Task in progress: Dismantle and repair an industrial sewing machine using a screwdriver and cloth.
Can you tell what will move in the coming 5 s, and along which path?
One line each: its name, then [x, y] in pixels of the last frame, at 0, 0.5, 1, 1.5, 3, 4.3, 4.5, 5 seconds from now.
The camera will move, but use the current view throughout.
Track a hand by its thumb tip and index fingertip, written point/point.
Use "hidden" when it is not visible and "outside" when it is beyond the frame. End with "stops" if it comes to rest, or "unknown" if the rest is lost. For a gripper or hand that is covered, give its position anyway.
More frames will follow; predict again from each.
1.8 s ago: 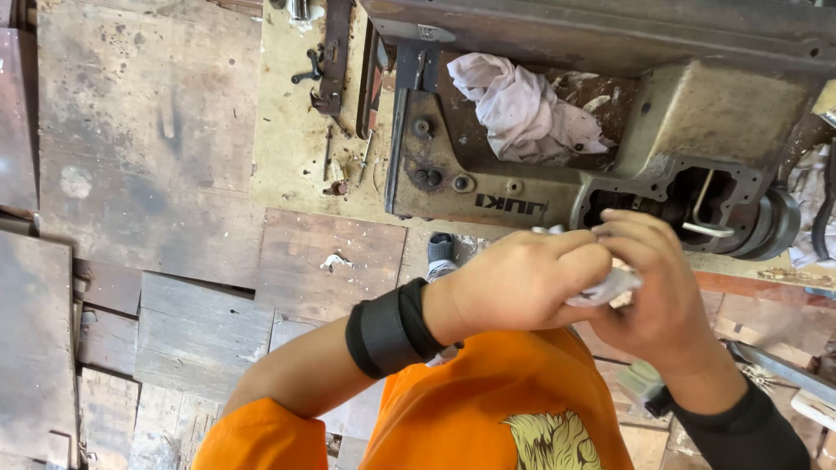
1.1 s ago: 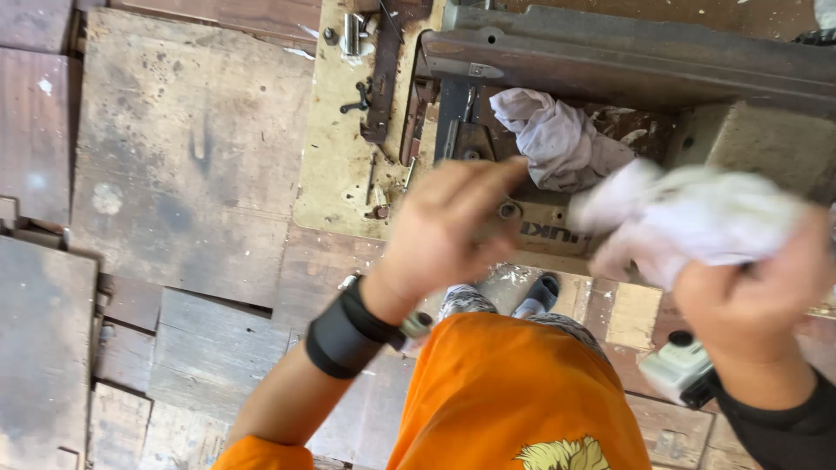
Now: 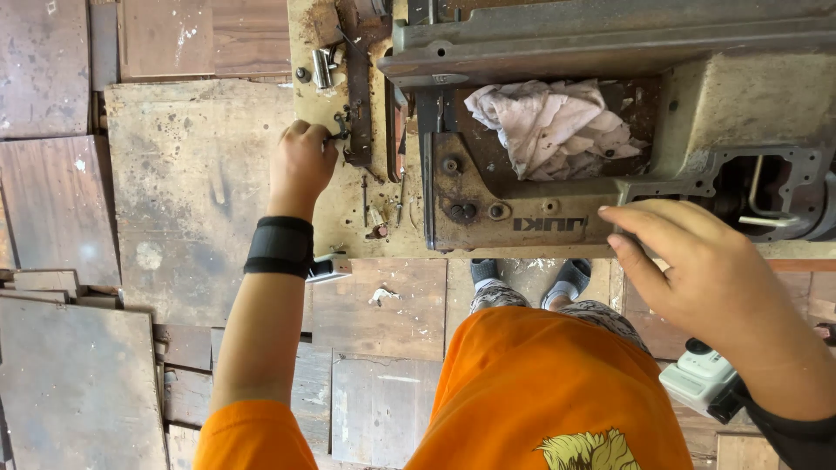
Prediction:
small black metal linkage lever: [341, 129] [324, 137] [339, 149] [339, 149] [330, 148] [722, 305] [737, 300] [762, 310]
small dark screw: hidden [348, 119] [348, 119] [333, 106] [593, 219] hidden hidden hidden
left hand: [331, 143]/[327, 140] [319, 150]/[317, 147] [337, 129]/[335, 119] [331, 114]/[329, 110] [321, 162]/[317, 157] [691, 301]/[686, 289] [698, 298]/[688, 286] [728, 310]/[715, 298]
right hand: [616, 241]/[612, 209] [575, 235]/[571, 204] [587, 243]/[583, 213] [596, 245]/[595, 218] [592, 224]/[602, 206] [736, 324]/[741, 301] [754, 322]/[765, 303] [776, 337]/[782, 316]

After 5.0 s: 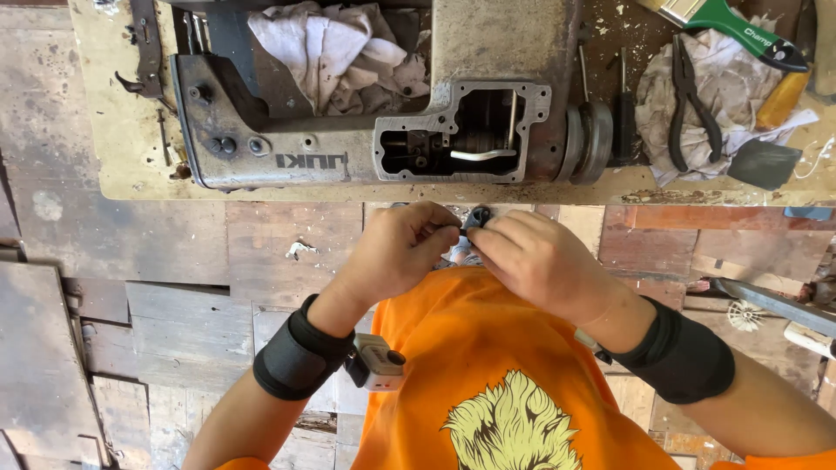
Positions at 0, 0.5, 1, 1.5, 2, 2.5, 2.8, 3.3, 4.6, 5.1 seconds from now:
small black metal linkage lever: [464, 231] [460, 237] hidden hidden hidden [371, 162] hidden hidden hidden hidden
left hand: [451, 235]/[451, 225] [441, 238]/[441, 227] [376, 160]/[366, 123] [381, 140]/[393, 116] [374, 145]/[382, 116] [369, 175]/[370, 156] [376, 158]/[379, 149] [386, 156]/[383, 152] [379, 160]/[376, 153] [379, 157]/[376, 151]
right hand: [483, 257]/[475, 235] [464, 250]/[457, 227] [419, 188]/[414, 169] [415, 175]/[414, 160] [415, 173]/[408, 155] [393, 174]/[393, 158] [404, 173]/[403, 154] [413, 184]/[399, 163] [404, 187]/[394, 165] [398, 169]/[394, 156]

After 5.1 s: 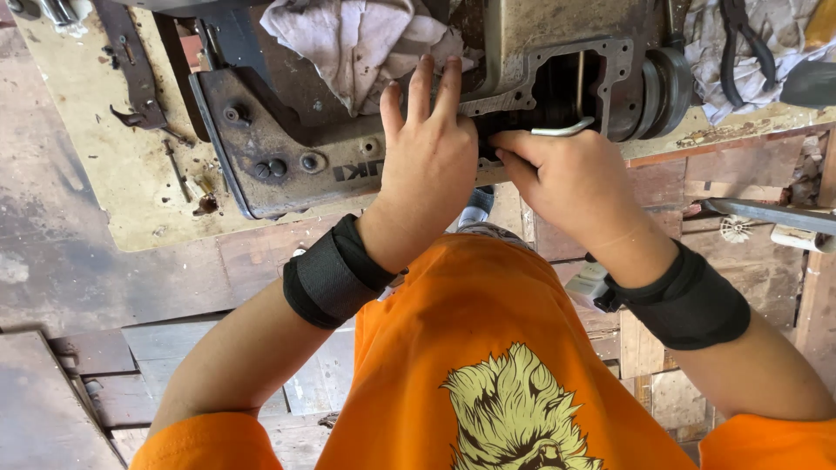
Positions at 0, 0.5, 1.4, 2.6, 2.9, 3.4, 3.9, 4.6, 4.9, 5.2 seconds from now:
left hand: [462, 145]/[454, 138] [473, 141]/[461, 136] [477, 136]/[468, 139] [467, 149]/[463, 142] [470, 146]/[462, 140] [472, 147]/[461, 140] [462, 150]/[460, 144] [471, 146]/[462, 137] stops
right hand: [503, 156]/[495, 141] [516, 173]/[503, 132] [519, 159]/[519, 141] [521, 172]/[498, 146] [515, 178]/[496, 147] [517, 175]/[496, 145] [512, 172]/[495, 147] [495, 155]/[496, 141] [500, 176]/[499, 143] [499, 175]/[499, 145]

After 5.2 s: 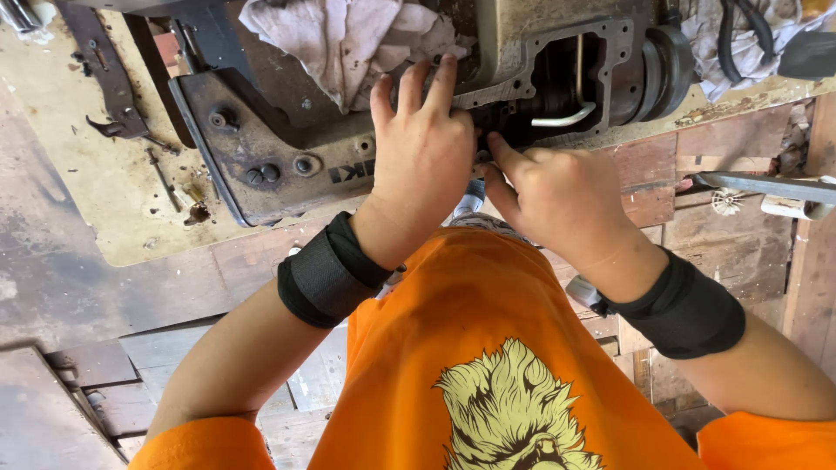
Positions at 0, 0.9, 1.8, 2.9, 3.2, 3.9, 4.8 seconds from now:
left hand: [459, 139]/[450, 132] [458, 136]/[452, 129] [471, 123]/[464, 126] [464, 131]/[459, 133] [459, 136]/[455, 134] [462, 132]/[454, 132] [468, 120]/[462, 118]
right hand: [490, 170]/[489, 139] [506, 159]/[494, 135] [515, 166]/[504, 130] [516, 158]/[492, 138] [513, 160]/[492, 140] [509, 169]/[494, 144] [522, 165]/[498, 138]

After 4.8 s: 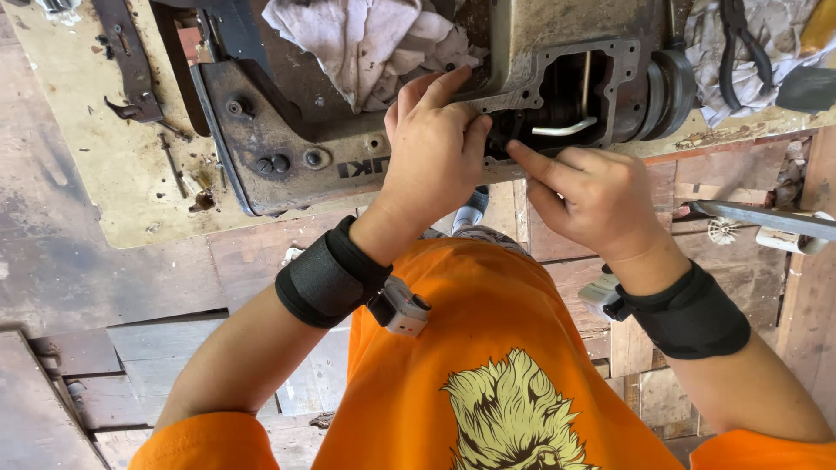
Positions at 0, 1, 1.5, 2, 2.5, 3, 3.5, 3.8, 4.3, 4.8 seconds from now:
left hand: [483, 125]/[477, 122] [490, 124]/[480, 123] [489, 131]/[478, 132] [486, 134]/[474, 131] [480, 138]/[471, 133] [476, 134]/[463, 122] [488, 142]/[482, 128] [470, 136]/[461, 126] [480, 131]/[465, 123] [482, 121]/[470, 120]
right hand: [534, 171]/[512, 143] [523, 158]/[515, 141] [526, 163]/[510, 148] [520, 162]/[506, 141] [520, 169]/[512, 145] [505, 159]/[509, 150] [524, 171]/[523, 147] [513, 166]/[508, 145] [517, 183]/[501, 147] [529, 181]/[513, 140]

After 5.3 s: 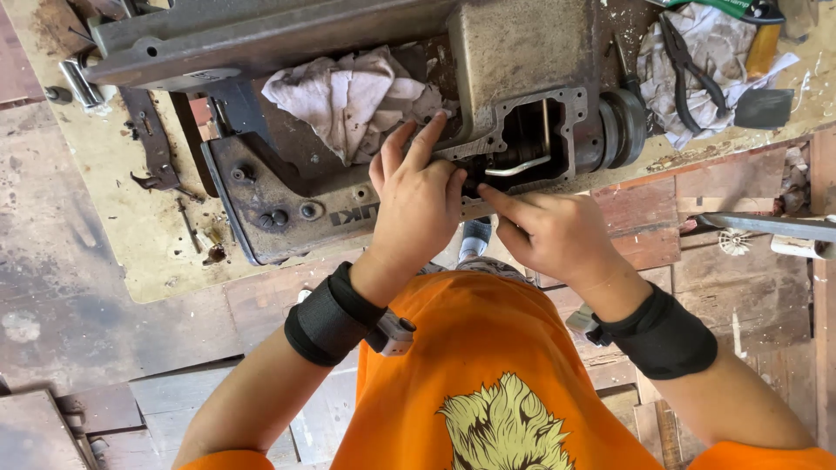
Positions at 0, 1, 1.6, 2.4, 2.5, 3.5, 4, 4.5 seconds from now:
left hand: [459, 178]/[452, 176] [456, 172]/[447, 170] [451, 177]/[442, 172] [444, 187]/[438, 179] stops

